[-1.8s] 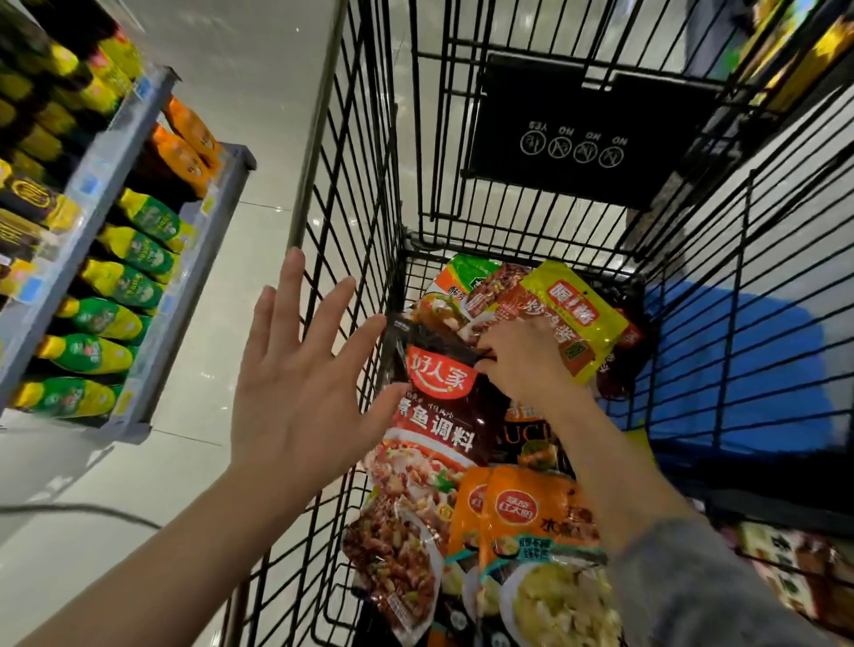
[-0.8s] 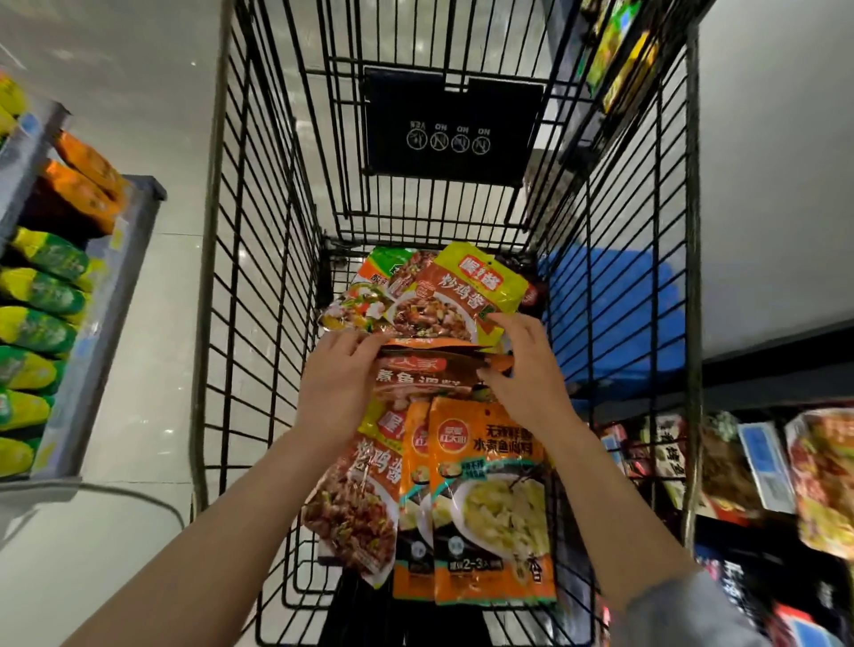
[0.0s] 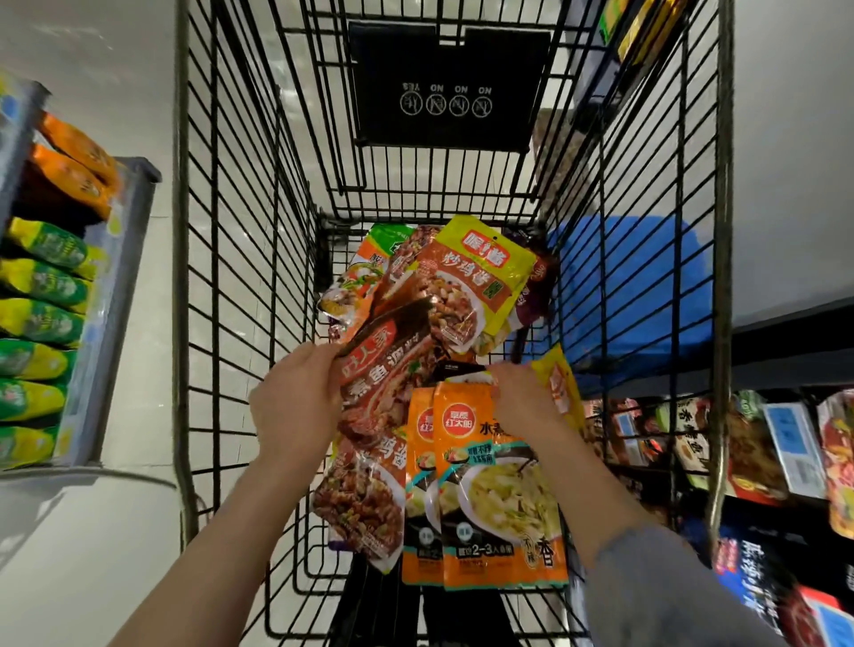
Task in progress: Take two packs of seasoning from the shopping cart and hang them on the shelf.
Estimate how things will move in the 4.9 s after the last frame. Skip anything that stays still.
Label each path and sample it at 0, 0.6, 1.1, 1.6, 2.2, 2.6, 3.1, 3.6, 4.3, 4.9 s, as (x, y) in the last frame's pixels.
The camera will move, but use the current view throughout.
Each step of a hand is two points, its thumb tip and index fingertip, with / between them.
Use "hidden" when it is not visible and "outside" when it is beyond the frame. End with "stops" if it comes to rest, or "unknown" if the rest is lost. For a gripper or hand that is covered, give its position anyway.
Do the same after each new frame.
dark red fish seasoning pouch: (384, 371) (380, 370) (384, 378) (386, 422) hidden hidden hidden hidden hidden hidden
pair of orange fish seasoning packs: (488, 486) (488, 495) (487, 488) (486, 505) outside hidden hidden hidden hidden hidden
orange and black chicken sauce pouch: (367, 310) (371, 313) (374, 313) (400, 338) hidden hidden hidden hidden hidden hidden
left hand: (335, 363)/(336, 356) (332, 373)/(333, 358) (335, 374)/(336, 364) (339, 396)/(348, 380) unknown
right hand: (497, 389)/(489, 367) (482, 408)/(497, 417) (508, 412)/(505, 406) (520, 450)/(517, 446) unknown

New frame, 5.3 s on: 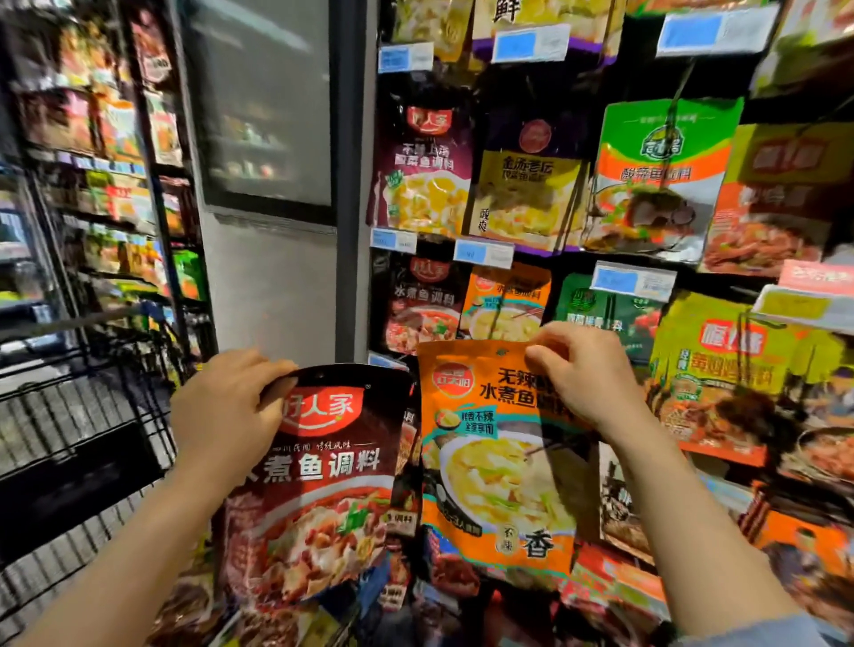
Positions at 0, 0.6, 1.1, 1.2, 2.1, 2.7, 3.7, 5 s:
dark red fish seasoning pouch: (316, 483) (386, 390) (388, 385) (390, 386) (395, 384) (406, 385) (339, 421) (399, 362)
pair of orange fish seasoning packs: (499, 460) (492, 363) (486, 335) (485, 332) (485, 334) (489, 325) (507, 306) (507, 306)
left hand: (284, 378)/(288, 369) (349, 335)/(346, 327) (352, 319)/(348, 310) (354, 320)/(349, 311) (363, 318)/(357, 309) (375, 322)/(372, 316) (295, 361)/(295, 353) (330, 345)/(333, 327)
right hand: (527, 343)/(526, 343) (510, 299)/(510, 298) (499, 274)/(502, 267) (499, 272)/(500, 264) (502, 273)/(505, 270) (490, 310)/(494, 288) (356, 352)/(363, 340) (423, 285)/(420, 276)

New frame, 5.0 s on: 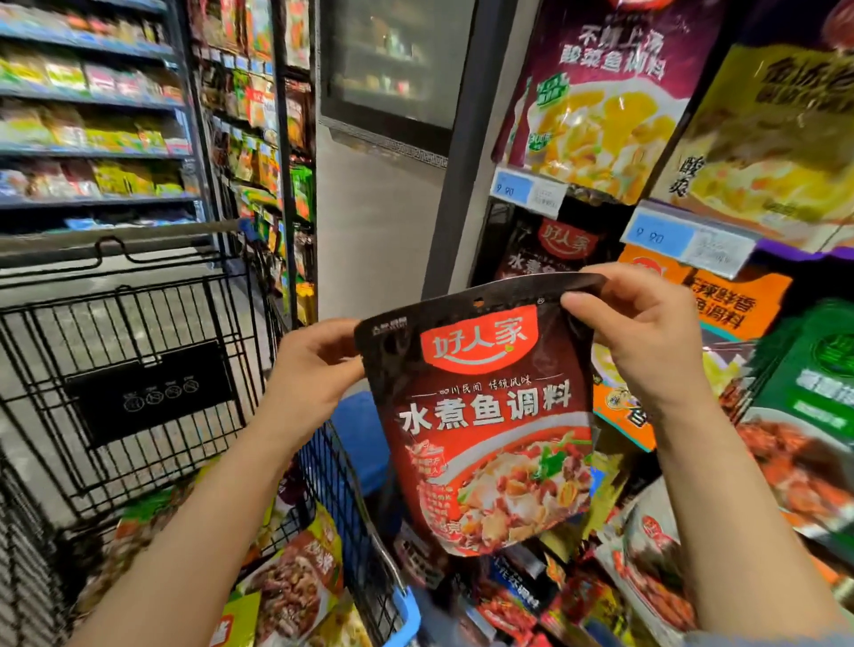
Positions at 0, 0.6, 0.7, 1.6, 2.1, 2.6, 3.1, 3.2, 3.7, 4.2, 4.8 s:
dark red fish seasoning pouch: (487, 416) (495, 402) (491, 386) (516, 338) (526, 351) (525, 306) (516, 297) (515, 297) (522, 286) (527, 286) (540, 287)
orange and black chicken sauce pouch: hidden (359, 403) (344, 411) (407, 375) (417, 373) (444, 371) (435, 369) (439, 369) (427, 372) (402, 383) (406, 416)
left hand: (388, 353)/(397, 328) (365, 293)/(369, 278) (363, 298)/(358, 278) (384, 286)/(402, 254) (401, 282)/(413, 251) (425, 283)/(442, 255) (414, 281)/(436, 251) (416, 283)/(440, 254) (406, 290)/(417, 257) (376, 301)/(389, 268) (403, 320)/(411, 281)
right hand: (564, 290)/(566, 276) (538, 291)/(536, 288) (544, 280)/(547, 283) (556, 243)/(561, 257) (564, 262)/(540, 259) (581, 239)/(559, 224) (589, 230)/(571, 216) (589, 228)/(573, 215) (493, 315)/(494, 271) (518, 309)/(529, 284) (483, 341)/(482, 315)

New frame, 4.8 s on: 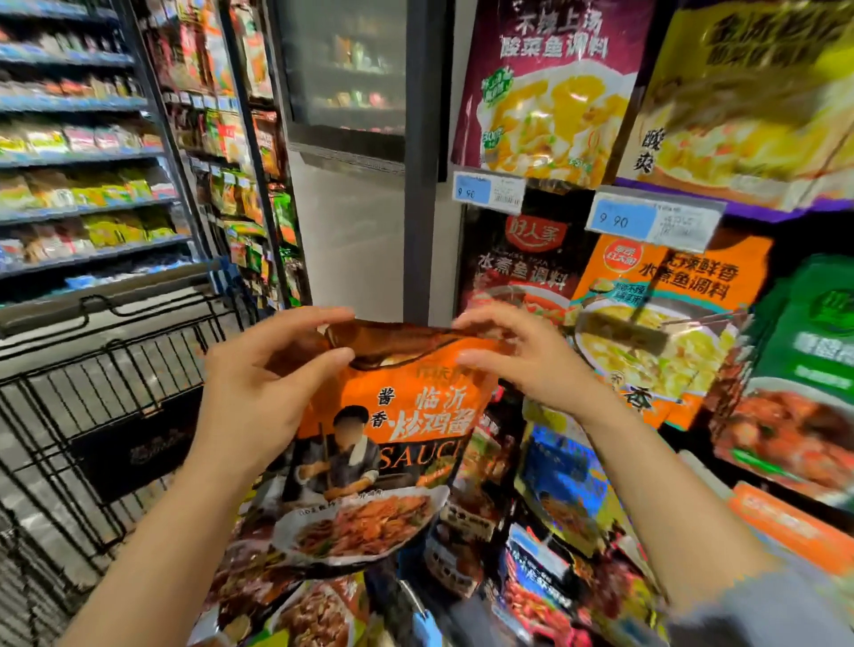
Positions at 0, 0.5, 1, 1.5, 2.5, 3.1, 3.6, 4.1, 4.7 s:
orange and black chicken sauce pouch: (378, 447) (473, 636) hidden hidden hidden hidden hidden hidden hidden
left hand: (359, 349)/(358, 310) (452, 403)/(450, 354) unknown
right hand: (453, 355)/(449, 328) (622, 433)/(622, 416) unknown

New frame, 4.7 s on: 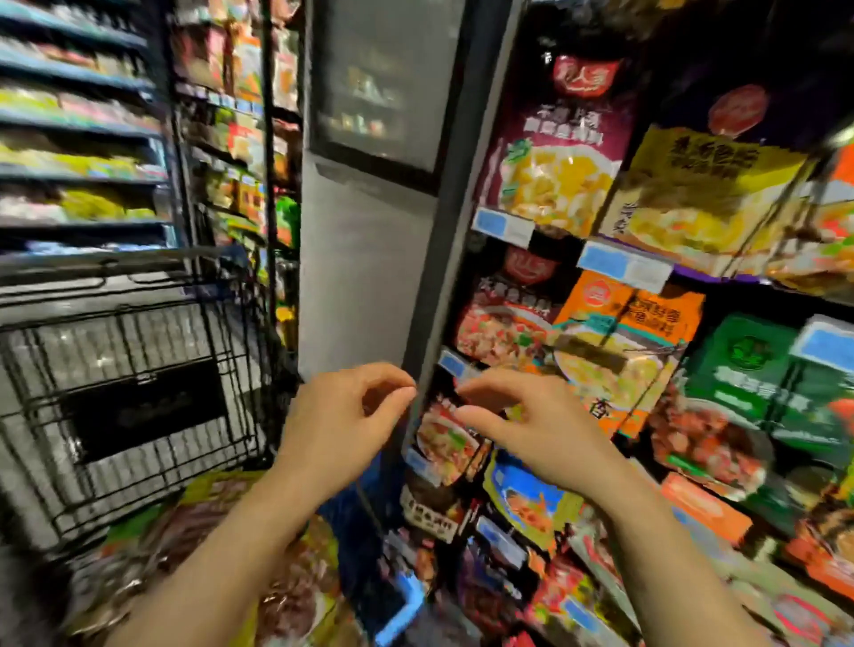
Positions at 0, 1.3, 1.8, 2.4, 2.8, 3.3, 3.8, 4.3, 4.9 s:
yellow chicken sauce packet: hidden outside (247, 639) (257, 582) (194, 571) outside outside stops
yellow chicken sauce packet: hidden (297, 559) (295, 535) (294, 588) (269, 613) outside (180, 603) stops
yellow chicken sauce packet: hidden (190, 510) (190, 510) (190, 510) (190, 510) (190, 510) (194, 511) (204, 513) (265, 608)
left hand: (413, 389)/(417, 374) outside/(50, 628) outside/(54, 625) outside/(59, 626) outside/(54, 628) outside/(72, 624) outside/(35, 631) outside/(41, 631) outside/(56, 628)
right hand: (453, 412)/(452, 400) (227, 628)/(236, 614) (307, 557)/(308, 545) (306, 526)/(302, 518) (208, 588)/(195, 577) (215, 613)/(194, 615) (193, 575)/(204, 522) (237, 530)/(224, 524) (247, 562)/(251, 555)

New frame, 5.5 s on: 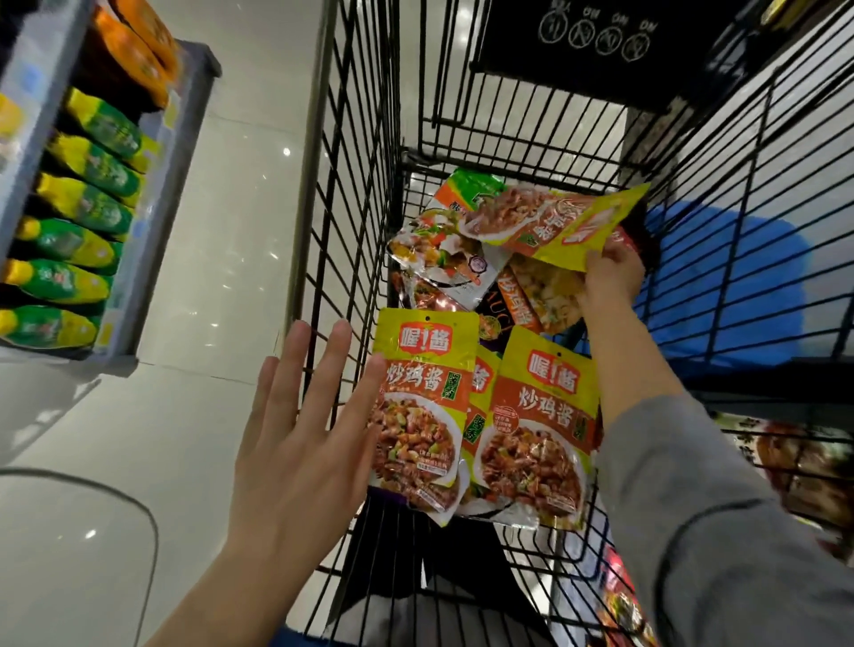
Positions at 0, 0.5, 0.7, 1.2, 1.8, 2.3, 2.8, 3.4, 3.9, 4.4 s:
yellow chicken sauce packet: (420, 411) (420, 411) (420, 411) (420, 411) (437, 419) (433, 414) (448, 449) (444, 452) (467, 432) (467, 407)
yellow chicken sauce packet: (480, 400) (480, 400) (480, 400) (468, 447) (458, 487) (460, 477) (470, 503) (464, 502) hidden hidden
yellow chicken sauce packet: (536, 430) (536, 430) (536, 430) (536, 430) (586, 343) (634, 357) hidden hidden hidden hidden
yellow chicken sauce packet: (554, 224) (716, 601) (557, 479) (543, 444) (556, 443) (590, 437) (575, 441) (569, 438) (589, 420) (582, 408)
left hand: (371, 417)/(367, 349) (367, 429)/(375, 352) (371, 425)/(375, 352) (452, 421)/(486, 352) (444, 353)/(463, 342) (464, 351)/(481, 333) (487, 388)/(486, 371) (456, 393)/(451, 394) (462, 384)/(445, 377) (451, 366)/(434, 361)
right hand: (594, 251)/(594, 247) (665, 386)/(656, 387) (610, 389)/(597, 383) (532, 383)/(554, 319) (555, 376)/(569, 365) (601, 384)/(589, 366) (570, 384)/(589, 347) (580, 373)/(576, 360) (589, 352)/(584, 353) (597, 361)/(585, 356)

